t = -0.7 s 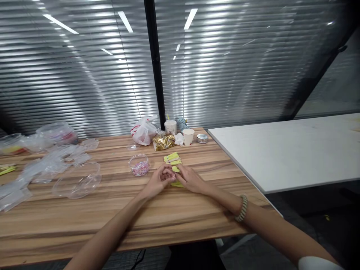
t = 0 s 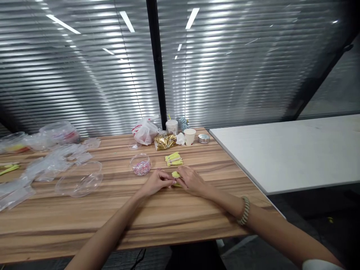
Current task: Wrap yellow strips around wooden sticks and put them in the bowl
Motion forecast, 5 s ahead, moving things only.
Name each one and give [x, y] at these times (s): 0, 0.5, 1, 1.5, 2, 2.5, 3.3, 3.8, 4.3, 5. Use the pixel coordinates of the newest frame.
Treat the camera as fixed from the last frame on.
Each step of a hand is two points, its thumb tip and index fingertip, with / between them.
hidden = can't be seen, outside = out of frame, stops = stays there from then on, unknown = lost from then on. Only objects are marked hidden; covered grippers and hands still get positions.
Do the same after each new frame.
bundle of yellow strips: [176, 175] [176, 172] [174, 173] [171, 174] [174, 169] [179, 171] [174, 171] [174, 169] [172, 169] [175, 164]
left hand: [176, 183]/[177, 186] [174, 178]/[175, 170] [175, 177]/[174, 168] [176, 179]/[175, 171] [176, 174]/[177, 179] [178, 176]/[179, 181] [174, 174]/[176, 175] [173, 175]/[170, 169] [171, 170]/[169, 168] [176, 176]/[175, 173]
right hand: [176, 179]/[177, 178] [177, 176]/[172, 170] [178, 177]/[173, 173] [176, 178]/[174, 174] [179, 173]/[178, 173] [180, 169]/[180, 170] [180, 175]/[174, 171] [179, 172]/[175, 169] [178, 174]/[173, 166] [182, 158]/[180, 157]

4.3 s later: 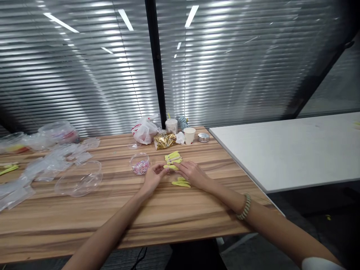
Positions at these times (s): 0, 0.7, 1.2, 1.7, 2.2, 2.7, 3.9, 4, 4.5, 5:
bundle of yellow strips: [181, 183] [181, 183] [183, 179] [181, 178] [176, 178] [176, 178] [172, 173] [172, 174] [171, 172] [171, 169]
left hand: [170, 168]/[168, 166] [175, 174]/[175, 171] [178, 184]/[179, 177] [174, 181]/[177, 172] [173, 180]/[179, 171] [174, 179]/[178, 172] [170, 172]/[169, 170] [171, 172]/[169, 170] [170, 171]/[168, 169] [170, 168]/[169, 166]
right hand: [178, 172]/[173, 164] [181, 156]/[180, 155] [178, 161]/[176, 159] [180, 173]/[181, 174] [176, 178]/[174, 177] [176, 182]/[171, 178] [174, 177]/[170, 174] [174, 177]/[170, 174] [173, 176]/[170, 173] [176, 173]/[170, 170]

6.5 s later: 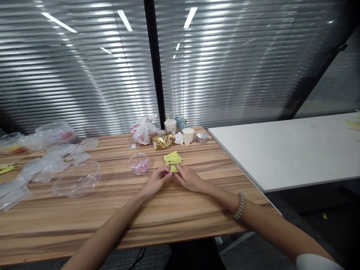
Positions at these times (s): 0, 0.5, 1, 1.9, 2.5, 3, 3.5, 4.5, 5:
bundle of yellow strips: [174, 170] [175, 166] [178, 161] [173, 173] [173, 165] [171, 171] [170, 175] [170, 172] [176, 163]
left hand: [174, 173]/[173, 176] [175, 175]/[173, 176] [176, 178]/[173, 178] [173, 181]/[172, 184] [170, 173]/[173, 172] [171, 173]/[172, 170] [173, 176]/[171, 174] [174, 175]/[169, 183] [174, 172]/[178, 173]
right hand: [174, 174]/[175, 172] [175, 170]/[177, 170] [178, 164]/[179, 163] [173, 178]/[175, 174] [175, 171]/[172, 168] [177, 174]/[170, 172] [176, 175]/[174, 173] [175, 174]/[174, 174] [177, 164]/[176, 168]

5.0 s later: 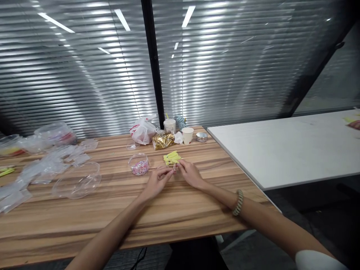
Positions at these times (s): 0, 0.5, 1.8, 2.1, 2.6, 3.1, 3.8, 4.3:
bundle of yellow strips: [176, 163] [171, 167] [172, 168] [170, 168] [169, 167] [173, 162] hidden hidden
left hand: [174, 172]/[178, 173] [169, 169]/[171, 171] [172, 174]/[169, 165] [168, 169]/[168, 166] [165, 165]/[165, 168] [164, 171]/[163, 171] [164, 172]/[163, 173] [165, 172]/[165, 175]
right hand: [177, 164]/[176, 168] [173, 168]/[172, 173] [177, 170]/[173, 169] [174, 173]/[171, 165] [178, 170]/[171, 166] [179, 154]/[176, 152] [177, 153]/[174, 149] [238, 143]/[236, 142]

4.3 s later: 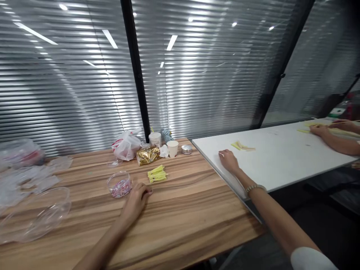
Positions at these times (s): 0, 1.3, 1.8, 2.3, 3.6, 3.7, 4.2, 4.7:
bundle of yellow strips: [236, 146] [235, 143] [228, 152] [214, 162] [195, 164] [186, 177] [174, 195] [174, 196]
flat wooden sticks: [247, 148] hidden hidden hidden [190, 160] [180, 172] [169, 200] [169, 200]
right hand: [220, 155]/[219, 154] [237, 149]/[235, 148] [232, 156]/[229, 154] [219, 163]/[216, 160] [199, 166]/[198, 162] [190, 176]/[188, 173] [174, 179]/[168, 178] [174, 188]/[180, 183]

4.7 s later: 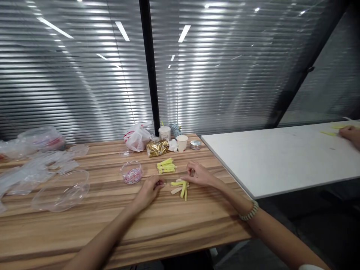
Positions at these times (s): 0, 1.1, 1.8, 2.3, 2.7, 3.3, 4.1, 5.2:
bundle of yellow strips: [182, 187] [178, 177] [175, 180] [176, 182] [175, 181] [174, 176] [179, 172] [179, 179]
left hand: [164, 184]/[165, 184] [172, 183]/[173, 183] [174, 181]/[172, 181] [174, 180]/[174, 180] [172, 180]/[173, 180] [168, 176]/[170, 175] [169, 181]/[169, 183] [177, 186]/[174, 181]
right hand: [182, 179]/[188, 175] [180, 176]/[179, 174] [178, 180]/[176, 179] [178, 182]/[172, 179] [177, 185]/[170, 181] [180, 180]/[176, 179] [181, 175]/[180, 177] [177, 183]/[175, 181]

